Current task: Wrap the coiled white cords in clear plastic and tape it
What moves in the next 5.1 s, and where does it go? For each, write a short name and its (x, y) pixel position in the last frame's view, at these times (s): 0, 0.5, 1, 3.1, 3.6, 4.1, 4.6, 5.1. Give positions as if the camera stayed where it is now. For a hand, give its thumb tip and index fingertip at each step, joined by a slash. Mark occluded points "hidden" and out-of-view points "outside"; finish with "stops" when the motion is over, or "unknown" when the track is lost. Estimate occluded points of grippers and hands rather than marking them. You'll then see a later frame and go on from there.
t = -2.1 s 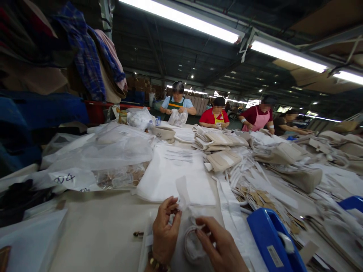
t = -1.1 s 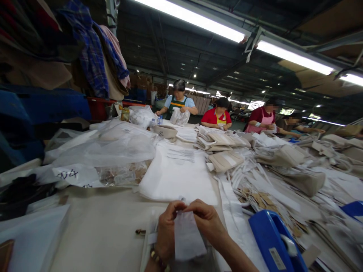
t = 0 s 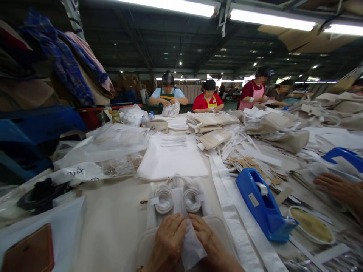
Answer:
translucent plastic wrapping strip: (190, 240) (194, 270) outside outside outside outside outside (188, 265)
left hand: (180, 231)/(188, 224) (185, 262)/(192, 244) outside/(195, 270) outside/(192, 251) outside/(194, 254) outside/(194, 257) outside/(198, 262) outside
right hand: (188, 234)/(177, 235) (195, 230)/(185, 222) (196, 232)/(182, 229) unknown

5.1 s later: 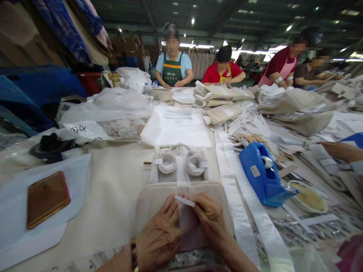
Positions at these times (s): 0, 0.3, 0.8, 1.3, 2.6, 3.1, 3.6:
translucent plastic wrapping strip: (186, 212) (187, 214) (184, 208) (186, 203) hidden (182, 191) (185, 195)
piece of clear tape: hidden hidden hidden hidden (301, 198) (280, 213) (180, 185)
left hand: (183, 233)/(189, 219) (176, 239)/(190, 227) (178, 242)/(181, 237) (182, 211)/(190, 198) unknown
right hand: (191, 200)/(186, 206) (193, 200)/(189, 207) (190, 199)/(189, 207) (192, 198)/(190, 204) (307, 203)/(298, 206) (286, 218)/(279, 216) (186, 178)/(185, 184)

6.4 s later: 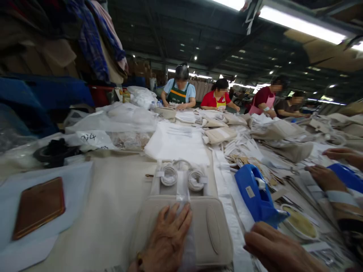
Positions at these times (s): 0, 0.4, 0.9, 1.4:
left hand: (179, 230)/(194, 213) (189, 234)/(194, 213) (188, 230)/(193, 214) (187, 230)/(193, 215)

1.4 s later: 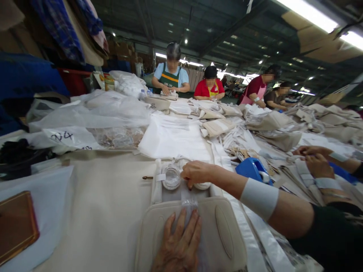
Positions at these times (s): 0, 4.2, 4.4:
brown hang tag with white string: hidden (288, 166) (291, 196)
right hand: (190, 188)/(187, 183) (307, 139)/(305, 142) (306, 155)/(300, 156)

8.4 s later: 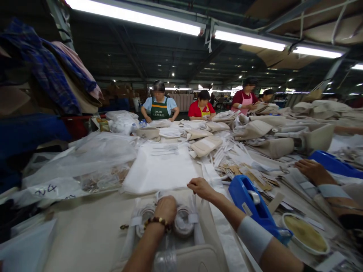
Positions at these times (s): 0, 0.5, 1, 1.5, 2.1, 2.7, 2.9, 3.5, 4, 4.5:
brown hang tag with white string: (204, 232) (190, 204) hidden hidden hidden hidden hidden hidden (179, 189) (162, 192)
right hand: (187, 186)/(190, 191) (180, 201)/(176, 204) (187, 197)/(182, 198) (187, 187)/(182, 189) (176, 197)/(168, 199) (169, 199)/(169, 201) (170, 197)/(170, 200) (172, 195)/(170, 197) (177, 187)/(173, 188) (167, 187)/(169, 191)

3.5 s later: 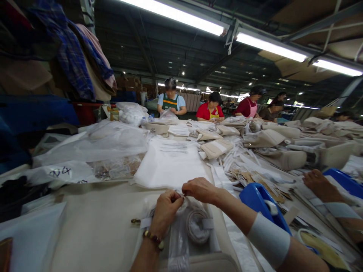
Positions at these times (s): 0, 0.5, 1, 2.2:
brown hang tag with white string: hidden (197, 188) (179, 188) (187, 190)
left hand: (183, 198)/(181, 203) (180, 191)/(183, 192) (182, 190)/(180, 183) (182, 192)/(179, 189)
right hand: (186, 193)/(183, 195) (193, 186)/(188, 186) (186, 185)/(185, 189) (193, 193)/(189, 182)

